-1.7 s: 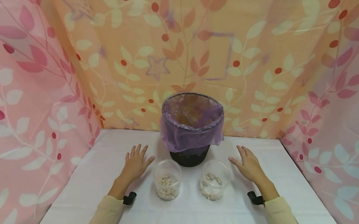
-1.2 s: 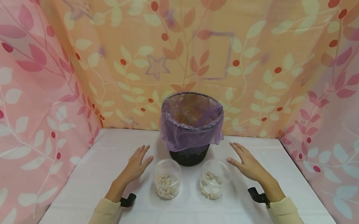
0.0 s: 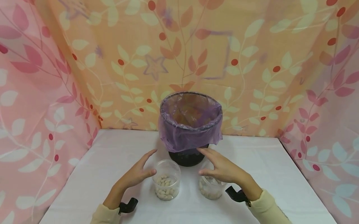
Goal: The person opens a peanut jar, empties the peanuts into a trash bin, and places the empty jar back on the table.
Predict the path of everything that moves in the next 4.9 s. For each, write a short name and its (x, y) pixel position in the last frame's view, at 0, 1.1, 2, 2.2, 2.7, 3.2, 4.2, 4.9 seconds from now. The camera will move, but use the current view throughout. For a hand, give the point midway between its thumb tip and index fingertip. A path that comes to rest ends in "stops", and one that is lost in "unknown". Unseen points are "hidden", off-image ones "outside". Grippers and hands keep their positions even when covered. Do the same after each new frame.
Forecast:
clear plastic jar: (167, 181) (166, 180) (166, 180) (165, 180) (167, 176) (174, 171) (193, 173) (186, 173)
clear plastic jar lid: (166, 173) (166, 173) (166, 173) (166, 173) (167, 168) (174, 164) (194, 165) (190, 165)
bunch of peanuts: (165, 188) (165, 187) (165, 186) (165, 185) (165, 181) (172, 179) (191, 180) (183, 182)
left hand: (155, 160) (160, 174) (162, 176) (162, 176) (161, 173) (169, 169) (190, 170) (187, 171)
right hand: (197, 161) (172, 173) (169, 177) (168, 177) (170, 172) (179, 169) (198, 171) (192, 163)

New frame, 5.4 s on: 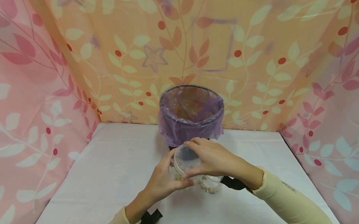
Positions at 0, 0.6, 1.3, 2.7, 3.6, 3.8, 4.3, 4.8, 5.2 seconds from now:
left hand: (187, 167) (187, 166) (183, 163) (185, 165) (182, 167) (182, 167) (183, 168) (182, 167) (179, 167)

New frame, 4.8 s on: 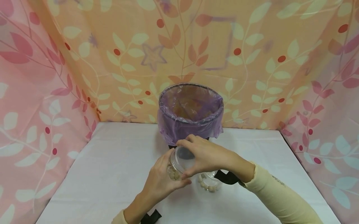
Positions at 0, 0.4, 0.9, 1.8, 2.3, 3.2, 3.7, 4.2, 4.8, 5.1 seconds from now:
clear plastic jar lid: (186, 158) (191, 153) (204, 148) (221, 141) (231, 143) (245, 147) (247, 159) stops
right hand: (179, 161) (184, 155) (196, 148) (220, 140) (230, 139) (240, 144) (242, 157) (243, 161) stops

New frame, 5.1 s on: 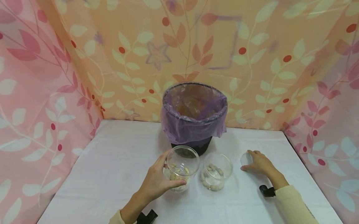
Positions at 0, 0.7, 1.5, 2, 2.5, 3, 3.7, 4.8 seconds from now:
clear plastic jar: (182, 168) (181, 168) (180, 167) (180, 167) (181, 168) (180, 169) (171, 165) (138, 115)
bunch of peanuts: (178, 175) (177, 175) (178, 175) (177, 175) (177, 176) (178, 176) (170, 175) (139, 126)
left hand: (179, 167) (178, 166) (178, 166) (178, 166) (178, 167) (178, 167) (168, 162) (134, 108)
right hand: (246, 161) (244, 157) (242, 133) (240, 117) (232, 105) (223, 103) stops

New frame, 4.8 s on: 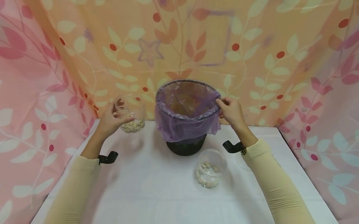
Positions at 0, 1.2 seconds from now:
clear plastic jar: (131, 113) (146, 84)
bunch of peanuts: (132, 125) (136, 88)
left hand: (127, 107) (141, 83)

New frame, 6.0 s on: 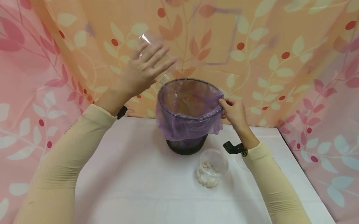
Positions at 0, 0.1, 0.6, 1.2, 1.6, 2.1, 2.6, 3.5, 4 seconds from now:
clear plastic jar: (156, 59) (162, 68) (163, 73) (158, 74) (159, 77) (146, 75) (132, 89) (136, 128) (146, 150)
left hand: (164, 70) (165, 73) (167, 80) (161, 81) (156, 79) (142, 75) (125, 86) (128, 128) (139, 148)

